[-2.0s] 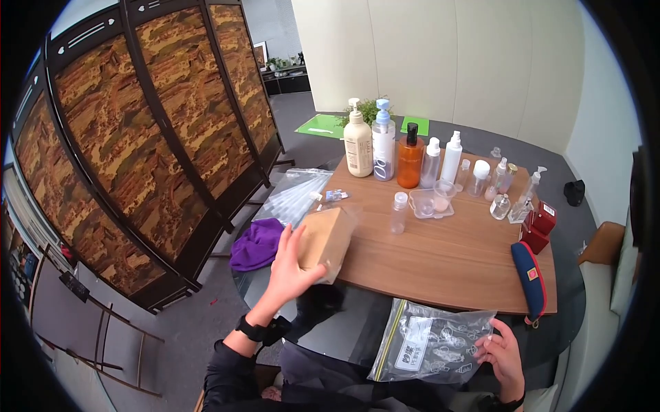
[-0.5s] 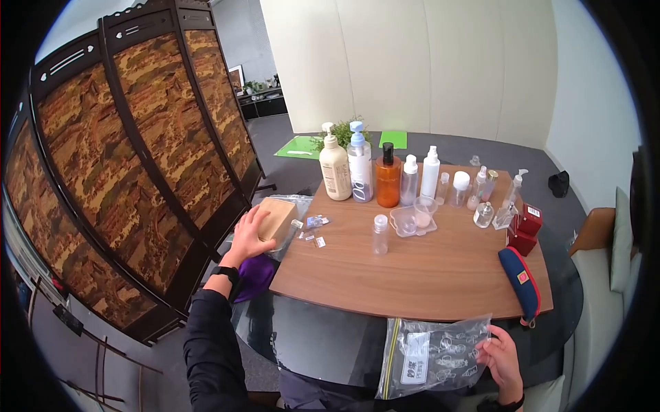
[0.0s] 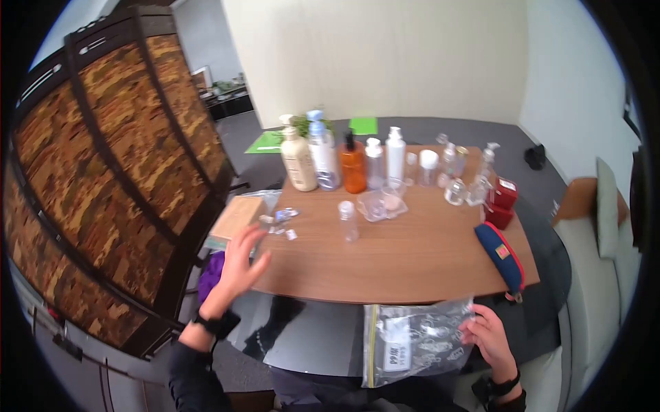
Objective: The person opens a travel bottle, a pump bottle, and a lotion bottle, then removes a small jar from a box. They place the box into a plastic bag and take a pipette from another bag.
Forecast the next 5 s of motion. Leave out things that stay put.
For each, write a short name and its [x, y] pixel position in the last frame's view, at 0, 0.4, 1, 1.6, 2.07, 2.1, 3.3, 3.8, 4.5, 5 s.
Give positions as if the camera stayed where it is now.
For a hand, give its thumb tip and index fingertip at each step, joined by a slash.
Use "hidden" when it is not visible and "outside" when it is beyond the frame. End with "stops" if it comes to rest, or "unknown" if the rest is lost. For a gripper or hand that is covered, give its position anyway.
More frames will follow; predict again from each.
clear zip bag with label: [417, 342] [411, 363] [286, 304] [263, 318] stops
small dark red carton with barcode: [503, 193] [503, 193] [503, 193] [504, 194] [503, 191] [504, 189] [438, 260] [437, 259] [446, 262] [481, 255]
left hand: [270, 263]/[264, 234] [358, 359]/[369, 312] [250, 307]/[252, 299] [258, 337]/[255, 312] [278, 363]/[283, 342] [280, 364]/[285, 344] [432, 289]/[430, 229] [439, 285]/[415, 254] [438, 290]/[413, 276] [447, 321]/[446, 306]
right hand: [471, 325]/[471, 310] [470, 339]/[457, 329] [514, 277]/[512, 253] [504, 215]/[512, 177] [502, 207]/[508, 178] [502, 206]/[510, 176] [460, 230]/[415, 222] [463, 239]/[425, 223] [489, 236]/[438, 220] [530, 231]/[479, 199]

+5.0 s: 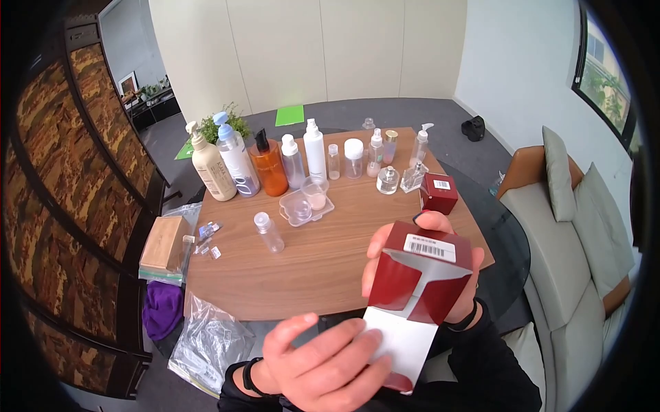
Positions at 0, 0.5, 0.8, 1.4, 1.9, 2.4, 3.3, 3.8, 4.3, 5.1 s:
small dark red carton with barcode: [418, 280] [398, 274] [385, 271] [359, 289] [346, 301] [343, 306] [360, 299] [356, 286] [350, 311] [368, 323]
left hand: [382, 364]/[376, 354] [384, 342]/[381, 316] [348, 335]/[362, 324] [341, 339]/[350, 301] [345, 343]/[333, 266] [354, 359]/[328, 266] [375, 371]/[326, 253] [352, 332]/[308, 240] [375, 344]/[358, 264] [353, 373]/[309, 323]
right hand: [483, 254]/[409, 216] [448, 307]/[400, 253] [409, 316]/[420, 245] [364, 326]/[410, 313] [365, 340]/[388, 308] [372, 344]/[423, 288] [384, 327]/[433, 258] [389, 327]/[379, 251] [376, 344]/[358, 265] [404, 346]/[376, 261]

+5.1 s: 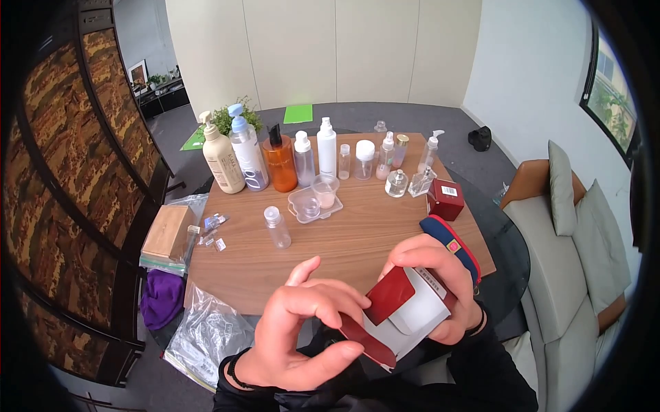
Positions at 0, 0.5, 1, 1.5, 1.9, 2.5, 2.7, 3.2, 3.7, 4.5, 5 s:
small dark red carton with barcode: [405, 309] [405, 307] [389, 315] [386, 317] [392, 312] [395, 306] [392, 306] [395, 304] [391, 311] [407, 318] [380, 293]
left hand: [371, 366]/[329, 316] [374, 370]/[368, 321] [377, 335]/[368, 302] [374, 335]/[373, 304] [366, 325]/[375, 307] [371, 323]/[371, 294] [370, 321]/[369, 292] [368, 322]/[356, 298] [368, 319]/[361, 294] [390, 357]/[392, 271] [377, 331]/[354, 254]
right hand: [418, 341]/[394, 258] [427, 320]/[401, 253] [391, 358]/[366, 274] [380, 358]/[363, 276] [387, 360]/[371, 268] [399, 354]/[379, 250] [399, 359]/[375, 251] [393, 363]/[374, 252] [389, 370]/[368, 260] [437, 319]/[373, 246] [386, 339]/[382, 246]

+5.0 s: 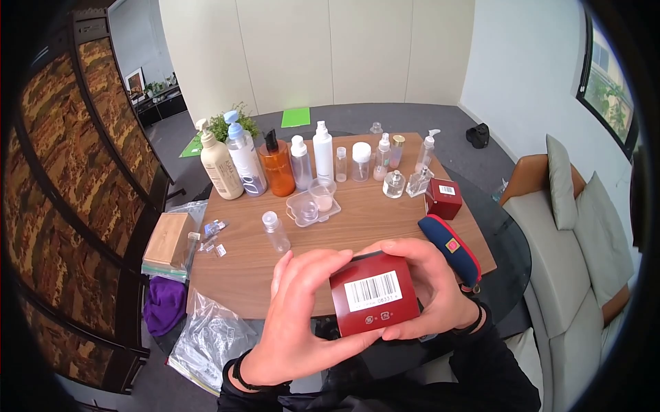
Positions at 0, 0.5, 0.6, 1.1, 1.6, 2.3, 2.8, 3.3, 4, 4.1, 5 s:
left hand: [374, 332]/[347, 257] [374, 332]/[356, 260] [372, 333]/[359, 264] [376, 337]/[341, 254] [374, 334]/[351, 265] [375, 335]/[349, 257] [376, 334]/[351, 258] outside/[345, 377] outside outside [376, 351]/[355, 268]
right hand: [383, 340]/[376, 248] [383, 338]/[377, 248] [382, 338]/[376, 248] [384, 341]/[378, 250] [383, 342]/[379, 252] [382, 341]/[378, 252] [383, 341]/[378, 251] [386, 337]/[391, 244] [378, 346]/[386, 242] [380, 348]/[387, 243] [387, 343]/[382, 269]

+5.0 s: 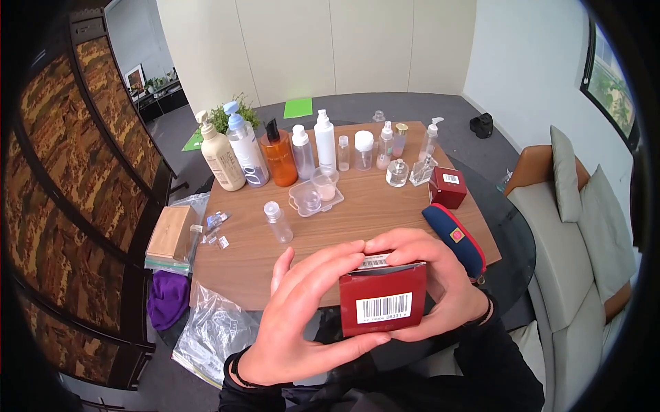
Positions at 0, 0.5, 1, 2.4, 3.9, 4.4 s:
small dark red carton with barcode: [383, 296] [370, 285] [373, 284] [370, 289] [393, 299] [392, 306]
left hand: [379, 344]/[356, 257] [380, 330]/[344, 247] [370, 322]/[337, 245] [367, 326]/[333, 247] [384, 345]/[359, 253] [377, 342]/[371, 264]
right hand: [390, 335]/[384, 259] [385, 313]/[381, 240] [389, 313]/[385, 241] [379, 305]/[384, 246] [394, 337]/[386, 246] [395, 361]/[384, 249]

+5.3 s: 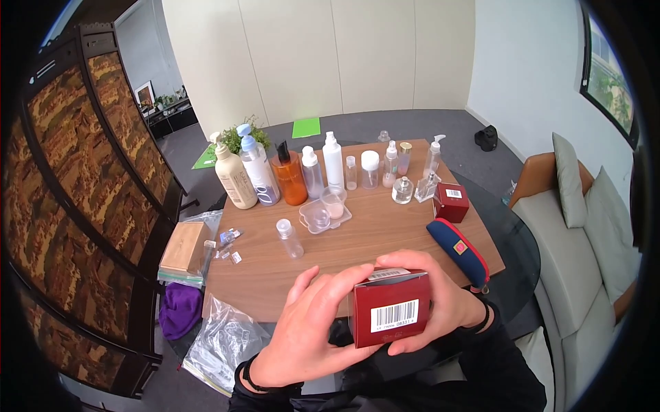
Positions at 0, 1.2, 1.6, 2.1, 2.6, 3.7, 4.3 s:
small dark red carton with barcode: [391, 307] [382, 276] [387, 288] [389, 292] [390, 293] [375, 291] [386, 265]
left hand: [379, 342]/[367, 267] [368, 315]/[345, 249] [373, 322]/[356, 264] [380, 329]/[347, 281] [383, 330]/[339, 288] [365, 313]/[330, 284] [366, 342]/[369, 348]
right hand: [388, 355]/[382, 261] [384, 320]/[399, 244] [384, 328]/[388, 257] [386, 338]/[398, 258] [388, 341]/[399, 269] [380, 330]/[369, 272] [384, 298]/[398, 247]

